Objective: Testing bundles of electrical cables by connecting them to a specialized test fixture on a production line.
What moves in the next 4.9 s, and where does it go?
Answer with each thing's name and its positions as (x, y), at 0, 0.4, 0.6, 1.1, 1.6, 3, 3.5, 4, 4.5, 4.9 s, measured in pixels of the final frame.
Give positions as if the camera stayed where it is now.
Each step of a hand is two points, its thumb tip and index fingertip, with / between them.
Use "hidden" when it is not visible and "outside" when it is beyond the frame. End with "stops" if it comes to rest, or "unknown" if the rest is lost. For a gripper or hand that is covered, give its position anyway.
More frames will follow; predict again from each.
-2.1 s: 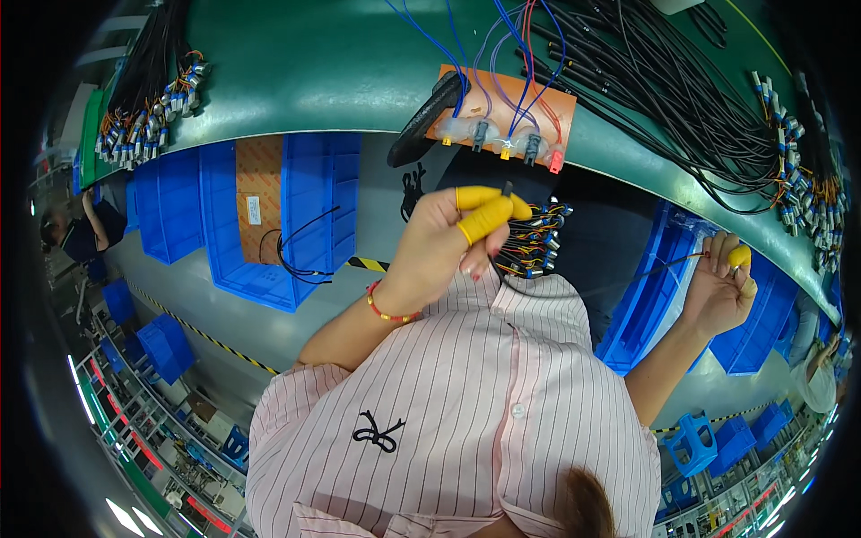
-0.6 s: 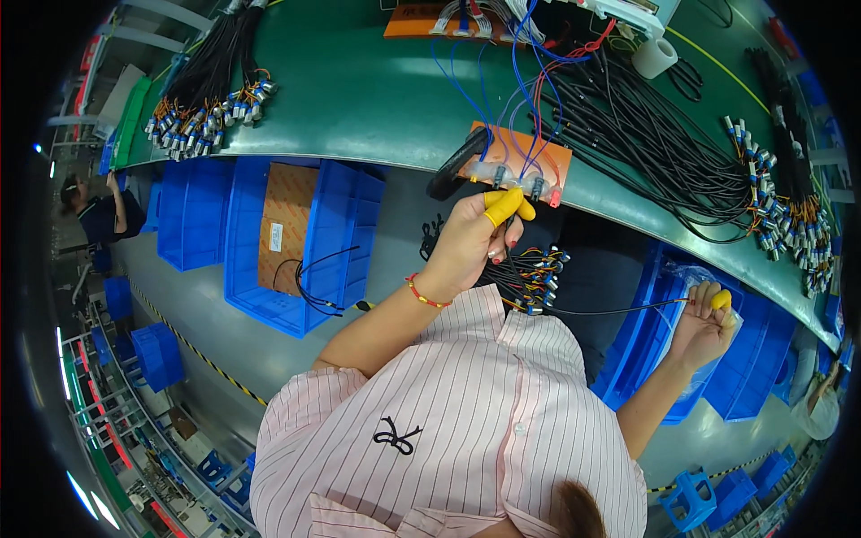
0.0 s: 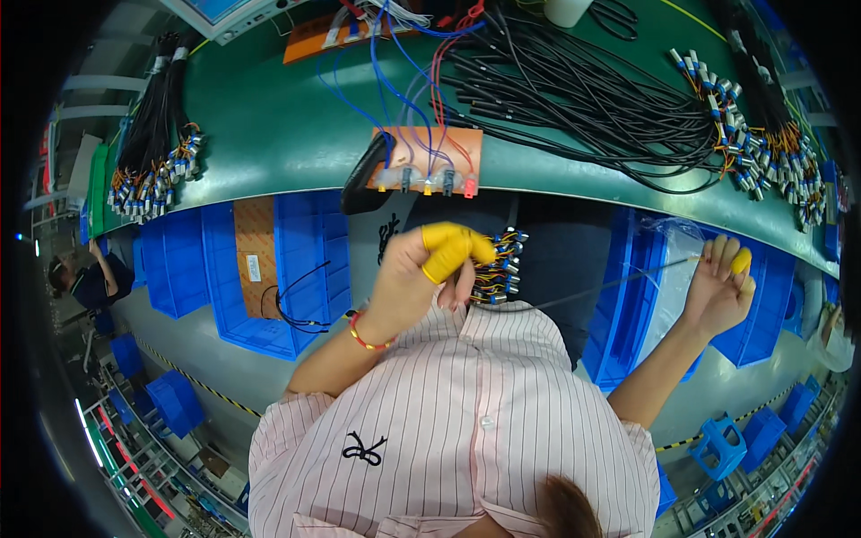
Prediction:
black cable with metal connector: (565, 300) (625, 174) (611, 171) (608, 169) hidden hidden hidden hidden hidden hidden
left hand: (467, 244)/(487, 254) (640, 304)/(669, 241) (736, 443)/(726, 486) outside/(729, 488) (553, 467)/(625, 419) (427, 218)/(456, 211) (423, 213)/(448, 215) (421, 213)/(445, 214) (420, 202)/(448, 205) (429, 193)/(454, 207)
right hand: (748, 277)/(739, 277) (785, 211)/(781, 193) (767, 174)/(758, 149) (767, 166)/(760, 137) (714, 154)/(723, 135) (700, 274)/(693, 277) (678, 251)/(667, 257) (677, 251)/(662, 251) (681, 250)/(664, 255) (703, 269)/(684, 280)

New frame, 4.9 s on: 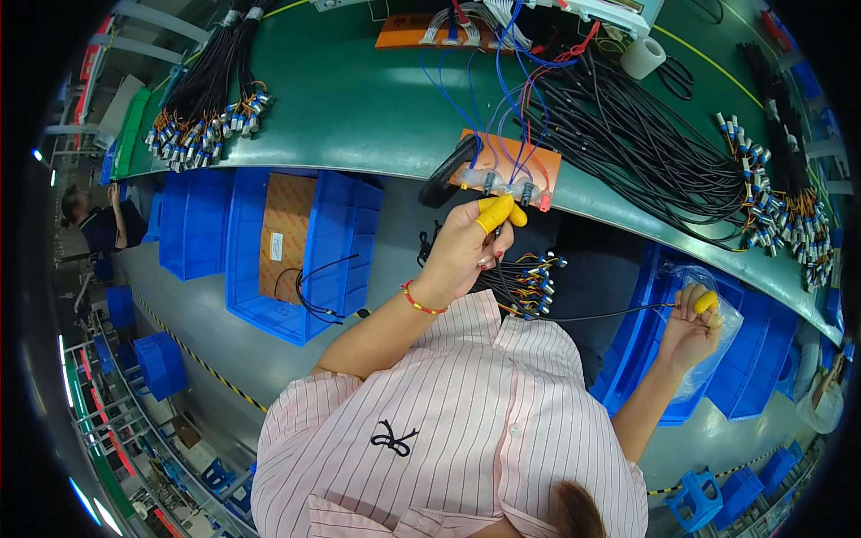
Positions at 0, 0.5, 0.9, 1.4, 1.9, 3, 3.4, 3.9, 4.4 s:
black cable with metal connector: (565, 319) (618, 304) (647, 207) (635, 210) hidden hidden hidden hidden hidden
black cable with metal connector: hidden hidden hidden hidden hidden (574, 296) (556, 309) stops
left hand: (500, 202)/(520, 220) (554, 211)/(572, 211) (593, 209)/(604, 172) (509, 269)/(515, 257) (524, 281)/(526, 271) (510, 229)/(530, 219) (496, 219)/(516, 226) (494, 217)/(517, 221) (499, 214)/(514, 214)
right hand: (719, 309)/(702, 319) (767, 327)/(759, 324) (788, 258)/(786, 238) (785, 220)/(777, 192) (630, 261)/(635, 232) (708, 308)/(702, 311) (697, 293)/(688, 300) (699, 289)/(688, 293) (697, 287)/(686, 288)

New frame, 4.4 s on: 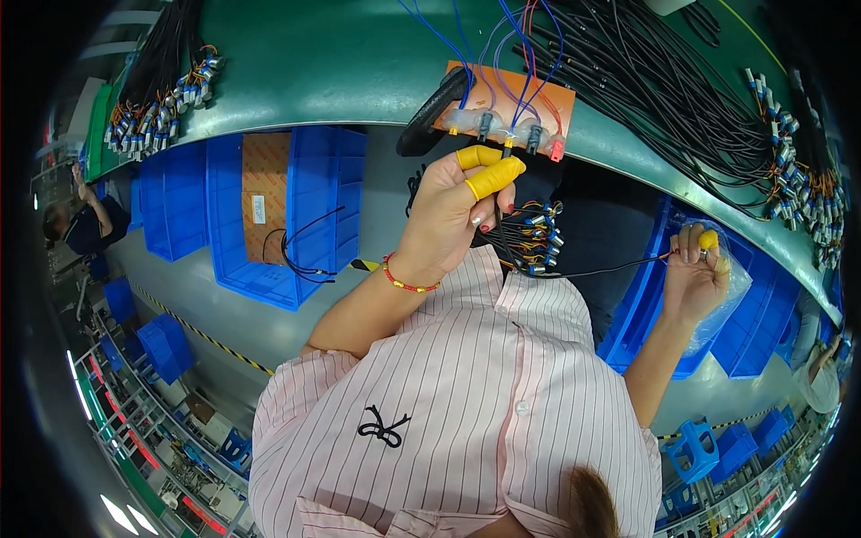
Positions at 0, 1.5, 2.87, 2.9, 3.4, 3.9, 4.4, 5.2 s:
black cable with metal connector: (565, 276) (697, 187) hidden hidden hidden hidden hidden hidden
black cable with metal connector: hidden hidden (610, 210) (609, 218) (586, 272) (569, 276) (566, 288) (575, 295)
left hand: (498, 164)/(516, 162) (649, 100)/(641, 46) (475, 201)/(481, 182) (475, 200)/(482, 179) (471, 171)/(507, 167) (504, 179)/(522, 187) (498, 173)/(515, 182) (500, 145)/(524, 169)
right hand: (719, 256)/(707, 255) (816, 293)/(816, 282) (762, 294)/(760, 268) (765, 293)/(763, 269) (742, 294)/(735, 293) (720, 257)/(708, 260) (716, 250)/(703, 249) (733, 275)/(722, 282)

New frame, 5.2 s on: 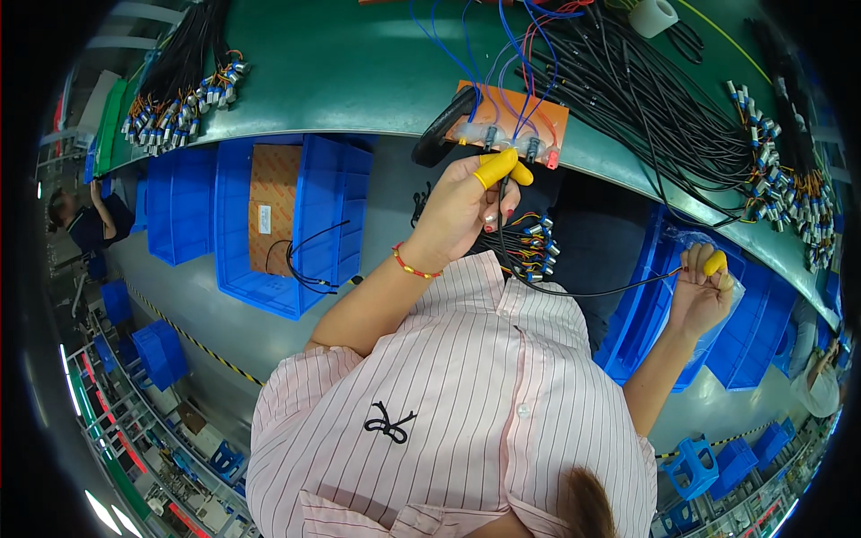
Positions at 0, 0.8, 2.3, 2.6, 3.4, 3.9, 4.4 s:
black cable with metal connector: (572, 295) (672, 207) hidden hidden hidden hidden hidden
black cable with metal connector: hidden hidden (609, 206) (597, 207) (575, 265) (571, 259) (562, 272)
left hand: (503, 155)/(524, 177) (628, 111)/(628, 70) (490, 210)/(498, 198) (467, 183)/(481, 167) (499, 183)/(515, 186) (510, 179)/(512, 178) (502, 171)/(515, 171)
right hand: (721, 273)/(711, 281) (803, 300)/(806, 289) (747, 275)/(741, 256) (763, 283)/(758, 281) (715, 265)/(706, 270) (712, 256)/(699, 258) (710, 254)/(698, 255)

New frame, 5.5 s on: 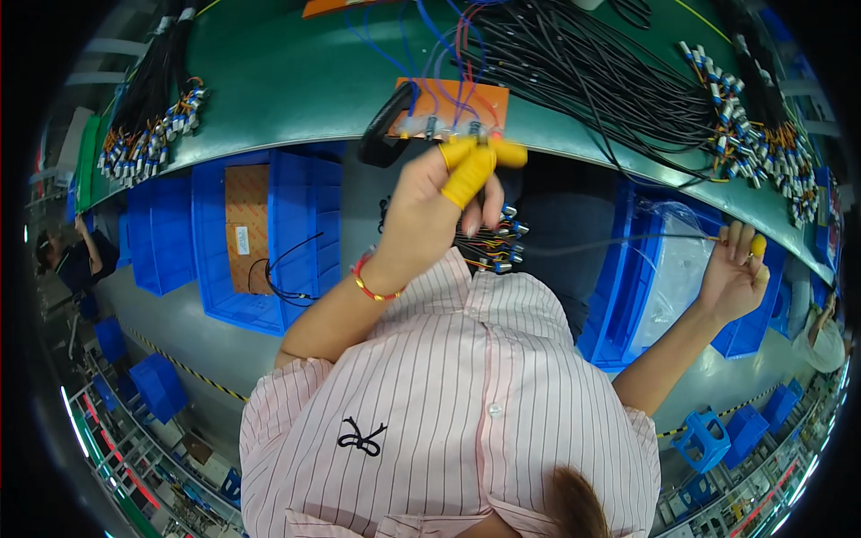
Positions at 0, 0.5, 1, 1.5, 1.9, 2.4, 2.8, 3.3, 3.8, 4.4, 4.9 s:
black cable with metal connector: (585, 246) (629, 177) hidden hidden hidden hidden hidden hidden hidden hidden hidden
loose pile of black cables: (612, 83) (627, 97) (618, 93) (627, 74) (633, 81) (618, 76) (631, 90) (628, 99) (630, 109) (643, 111) (647, 114)
left hand: (484, 157)/(510, 162) (588, 155)/(589, 121) (647, 119)/(640, 72) (656, 91)/(651, 55) (659, 105)/(667, 85) (528, 23)/outside (474, 17)/(467, 11) (562, 27)/(556, 5) (556, 28)/(556, 11) (587, 46)/(610, 13) (629, 141)/(643, 85)
right hand: (759, 264)/(752, 264) (782, 197)/(778, 180) (715, 127)/(730, 123) (727, 107)/(736, 103) (731, 104)/(732, 92) (660, 74)/(665, 78) (684, 92)/(688, 96) (640, 71)/(645, 72) (600, 55)/(607, 51) (629, 12)/(623, 5) (748, 93)/(763, 92)

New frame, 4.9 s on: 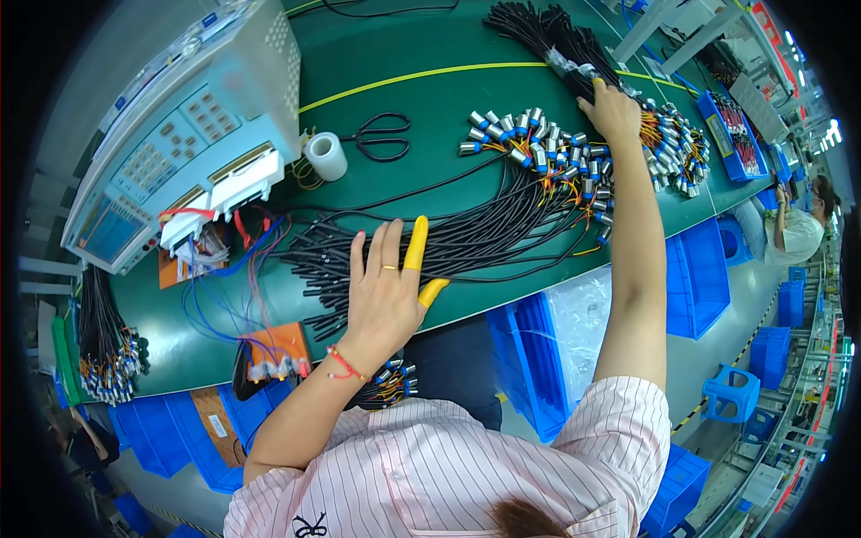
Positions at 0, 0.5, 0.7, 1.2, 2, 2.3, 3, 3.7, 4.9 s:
loose pile of black cables: (451, 235) (462, 238) (467, 232) (454, 231) (473, 202) (460, 178) (449, 195) stops
tied bundle of black cables: (603, 83) (635, 102) (649, 112) (641, 111) stops
left hand: (434, 284)/(419, 226) (432, 284)/(415, 228) (439, 278)/(423, 229) (438, 272)/(422, 226) (430, 239)/(392, 194) (379, 376)/(371, 345) (357, 402)/(355, 390) (331, 403)/(336, 390) (301, 389)/(317, 375)
right hand: (581, 101)/(598, 85) (626, 122)/(638, 106) (638, 128)/(650, 111) (459, 207)/(470, 182) (522, 174)/(537, 176) (521, 147)/(532, 145) (387, 399)/(385, 388) (499, 354)/(490, 349) (517, 329)/(510, 332)

